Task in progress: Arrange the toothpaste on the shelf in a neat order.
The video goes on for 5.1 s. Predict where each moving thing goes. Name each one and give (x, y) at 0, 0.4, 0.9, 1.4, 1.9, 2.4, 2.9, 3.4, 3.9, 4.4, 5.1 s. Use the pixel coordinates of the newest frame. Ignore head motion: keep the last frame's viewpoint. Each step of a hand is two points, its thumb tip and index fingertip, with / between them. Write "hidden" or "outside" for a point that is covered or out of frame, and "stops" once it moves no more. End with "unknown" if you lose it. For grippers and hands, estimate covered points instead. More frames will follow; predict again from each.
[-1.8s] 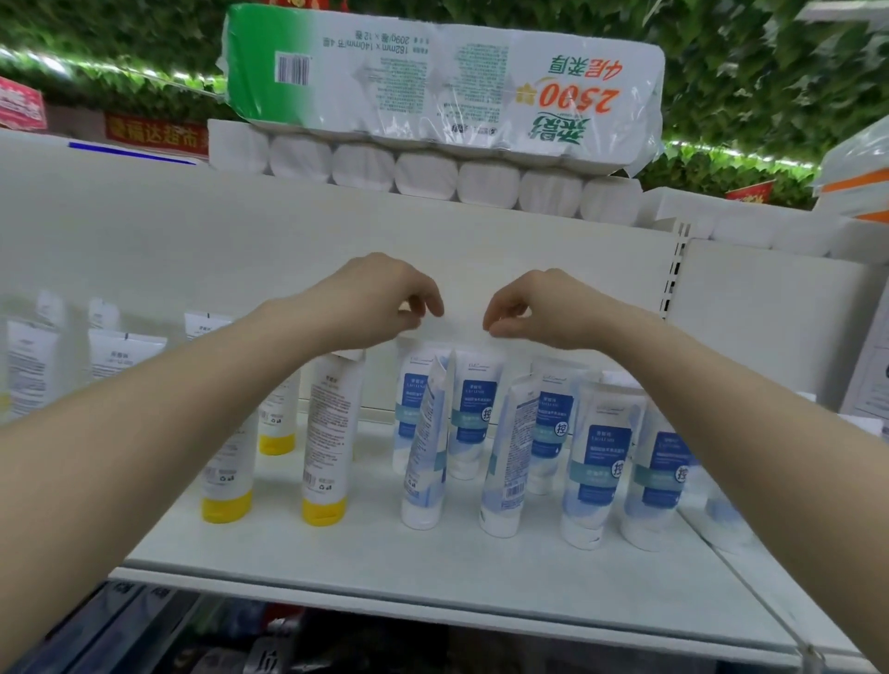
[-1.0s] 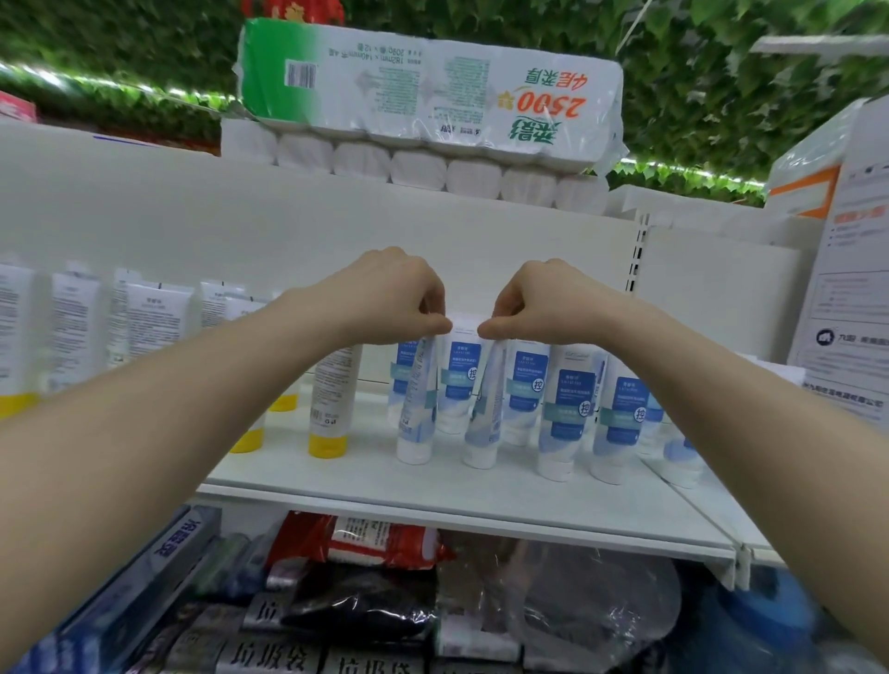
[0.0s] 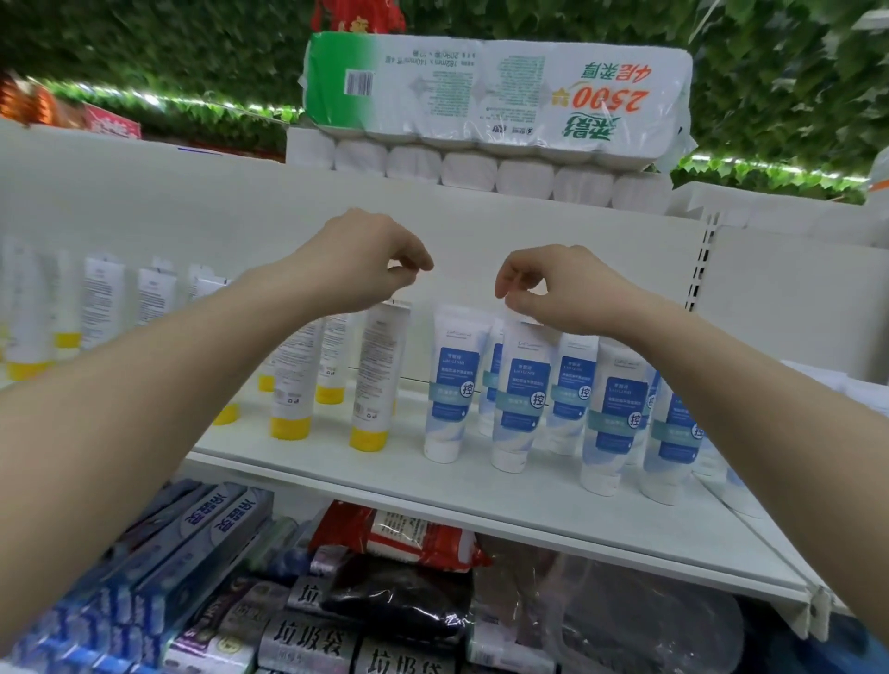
white tube with yellow cap: (296, 379) (296, 379) (286, 364) (285, 372) (293, 365) stops
white tube with yellow cap: (335, 359) (335, 359) (335, 359) (335, 359) (335, 359) (335, 359) (335, 359) (345, 325) (365, 314) (373, 317) (384, 340)
white tube with yellow cap: hidden (320, 292) (320, 292) (320, 292) (320, 292) (320, 292) (320, 292) (324, 296) (337, 302) (340, 303) (319, 350)
left hand: (412, 265)/(434, 259) (284, 263)/(306, 264) (297, 281)/(315, 285) (328, 293)/(311, 292) (304, 299)/(329, 291) (302, 247)/(317, 250) (341, 278)/(366, 283) (361, 278)/(346, 296) (340, 290)/(358, 285) (333, 291)/(352, 290) (200, 225)/(215, 228)
right hand: (514, 294)/(497, 300) (412, 290)/(374, 284) (376, 307)/(358, 308) (372, 310)/(370, 305) (374, 310)/(374, 308) (387, 269)/(380, 279) (408, 286)/(374, 296) (384, 303)/(374, 301) (388, 302)/(387, 301) (387, 303)/(387, 302) (287, 242)/(280, 243)

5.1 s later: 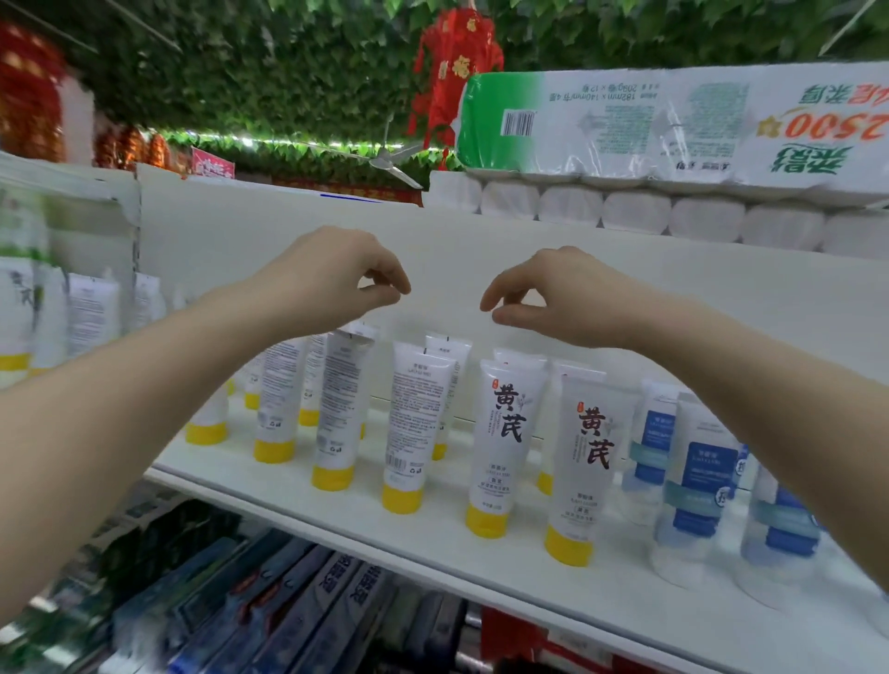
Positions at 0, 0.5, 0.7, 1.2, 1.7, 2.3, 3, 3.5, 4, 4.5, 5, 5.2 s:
white tube with yellow cap: (340, 410) (307, 412) (301, 414) (318, 410) (334, 407) (345, 413) stops
white tube with yellow cap: (208, 417) (208, 417) (208, 417) (208, 417) (208, 417) (208, 417) (208, 417) (208, 417) (208, 417) (208, 417) (230, 378) (215, 378)
white tube with yellow cap: (449, 382) (449, 382) (449, 382) (449, 382) (449, 382) (449, 382) (418, 388) (431, 358) (428, 346) hidden hidden hidden
white tube with yellow cap: hidden hidden hidden hidden (373, 400) (373, 400) (391, 351) (393, 347) (356, 354) stops
left hand: (398, 287)/(410, 289) (352, 328)/(366, 332) (349, 317)/(358, 330) (344, 328)/(367, 324) (340, 331)/(369, 335) (369, 299)/(384, 302) (379, 325)/(386, 329) (382, 325)/(397, 331) (342, 289)/(360, 285) (199, 273)/(221, 268) (208, 293)/(235, 299) (209, 292)/(221, 304)
right hand: (494, 306)/(480, 306) (417, 347)/(395, 360) (428, 332)/(389, 357) (398, 351)/(395, 346) (414, 352)/(427, 356) (470, 305)/(425, 327) (435, 341)/(425, 338) (437, 336)/(442, 337) (420, 302)/(423, 300) (271, 285)/(258, 275) (279, 306)/(263, 320) (282, 306)/(265, 319)

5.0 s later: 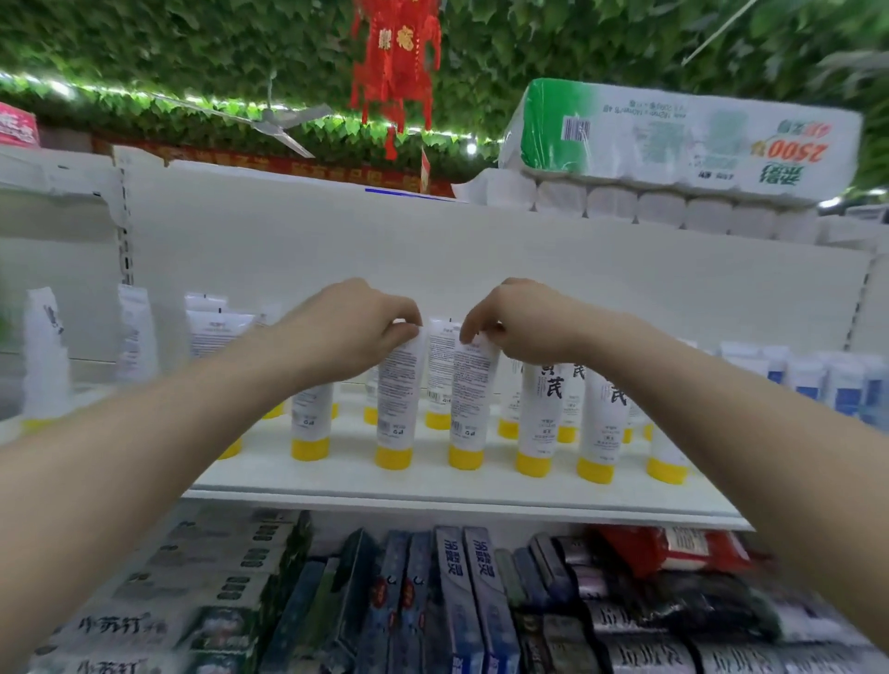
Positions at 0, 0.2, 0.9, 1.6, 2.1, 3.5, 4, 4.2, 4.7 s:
white tube with yellow cap: (311, 420) (311, 420) (311, 420) (311, 420) (311, 420) (311, 420) (311, 420) (312, 387) (313, 389)
white tube with yellow cap: (222, 333) (222, 333) (222, 333) (222, 333) (222, 333) (222, 333) (222, 333) (210, 383) (216, 384)
white tube with yellow cap: (442, 372) (442, 372) (442, 372) (442, 372) (444, 359) (448, 343) hidden hidden hidden
white tube with yellow cap: (372, 396) (372, 396) (372, 396) (372, 396) (393, 322) (388, 351) stops
left hand: (418, 317)/(424, 318) (424, 316)/(407, 324) (398, 330)/(414, 323) (402, 295)/(414, 288) (418, 307)/(394, 323) (357, 263)/(369, 254) (210, 295)/(224, 275) (210, 299)/(229, 283) (215, 308)/(235, 300)
right hand: (492, 323)/(456, 337) (502, 323)/(461, 336) (460, 343)/(462, 335) (482, 291)/(445, 307) (465, 317)/(444, 321) (453, 279)/(442, 263) (338, 290)/(303, 286) (335, 303)/(279, 300) (330, 305)/(290, 321)

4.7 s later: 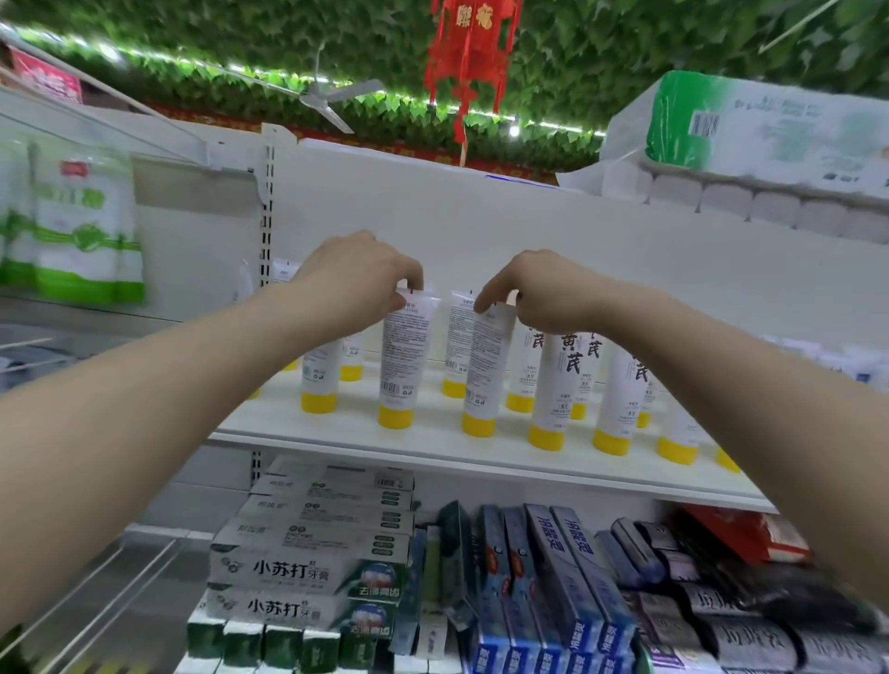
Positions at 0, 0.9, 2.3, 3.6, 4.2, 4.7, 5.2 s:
white tube with yellow cap: (321, 375) (321, 375) (321, 375) (321, 375) (321, 375) (325, 342) (312, 344)
white tube with yellow cap: (246, 367) (246, 367) (246, 367) (246, 367) (246, 367) (251, 330) (237, 336)
white tube with yellow cap: hidden hidden (412, 306) (411, 287) hidden hidden hidden
left hand: (408, 289)/(420, 282) (418, 294)/(439, 284) (437, 267)/(413, 286) (339, 239)/(358, 226) (212, 291)/(236, 259) (222, 254)/(249, 249) (246, 265)/(247, 263)
right hand: (521, 292)/(472, 304) (479, 310)/(490, 304) (481, 291)/(463, 294) (452, 254)/(446, 243) (353, 272)/(331, 253) (360, 256)/(300, 256) (308, 275)/(303, 275)

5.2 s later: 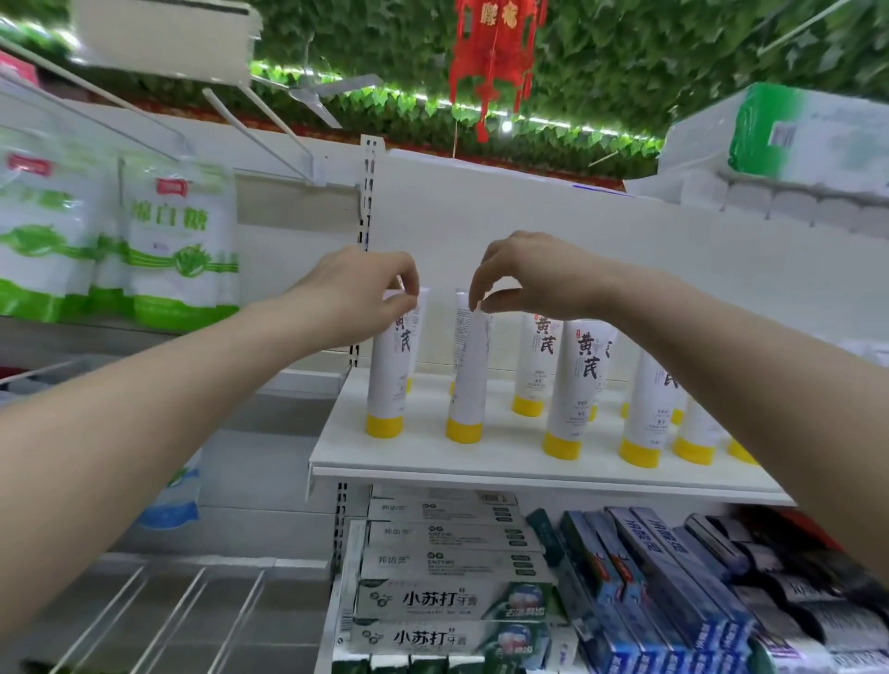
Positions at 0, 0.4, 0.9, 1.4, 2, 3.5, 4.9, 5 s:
white tube with yellow cap: (513, 346) (513, 346) (513, 346) (513, 346) (460, 317) stops
white tube with yellow cap: (443, 349) (443, 349) (443, 349) (443, 349) (399, 284) stops
left hand: (414, 294)/(414, 292) (408, 294)/(425, 283) (415, 260)/(422, 269) (400, 259)/(423, 255) (417, 268)/(405, 285) (391, 261)/(407, 251) (393, 284)/(385, 248) (403, 323)/(370, 266)
right hand: (479, 303)/(467, 302) (479, 301)/(478, 303) (495, 265)/(484, 277) (506, 256)/(467, 276) (488, 289)/(464, 294) (478, 269)/(467, 274) (462, 300)/(459, 268) (470, 335)/(471, 289)

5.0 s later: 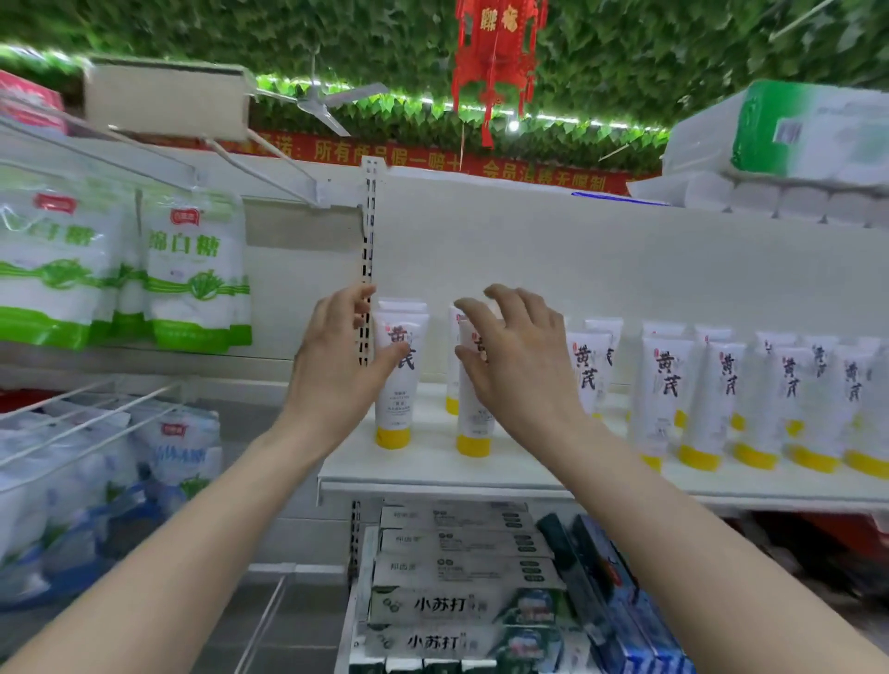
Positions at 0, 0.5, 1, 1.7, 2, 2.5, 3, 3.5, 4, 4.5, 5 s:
white tube with yellow cap: (658, 399) (658, 399) (658, 399) (658, 399) (658, 399) (658, 399) (658, 399) (658, 399) (658, 405) (636, 394) (629, 393)
white tube with yellow cap: (586, 371) (586, 371) (586, 371) (586, 371) (586, 371) (586, 371) (586, 371) (586, 371) (583, 402) (567, 393) (565, 393)
white tube with yellow cap: (397, 381) (399, 380) (396, 380) (381, 332) stops
white tube with yellow cap: (537, 355) (537, 355) (537, 355) (537, 355) (537, 355) (600, 363) (590, 365) (578, 368) stops
left hand: (402, 343)/(370, 289) (417, 423)/(392, 393) (413, 425)/(385, 379) (534, 285)/(534, 273) (560, 313)/(558, 294) (553, 328)/(547, 317) (552, 326)/(547, 316) (564, 295)/(564, 281) (604, 380)/(599, 340) (583, 371)/(584, 330) (580, 369)/(582, 329)
right hand: (468, 351)/(468, 306) (459, 390)/(486, 322) (454, 385)/(488, 319) (626, 286)/(606, 271) (620, 324)/(599, 300) (598, 335)/(598, 327) (598, 335)/(601, 328) (609, 310)/(595, 301) (669, 379)/(662, 355) (646, 372)/(652, 351) (640, 370)/(643, 348)

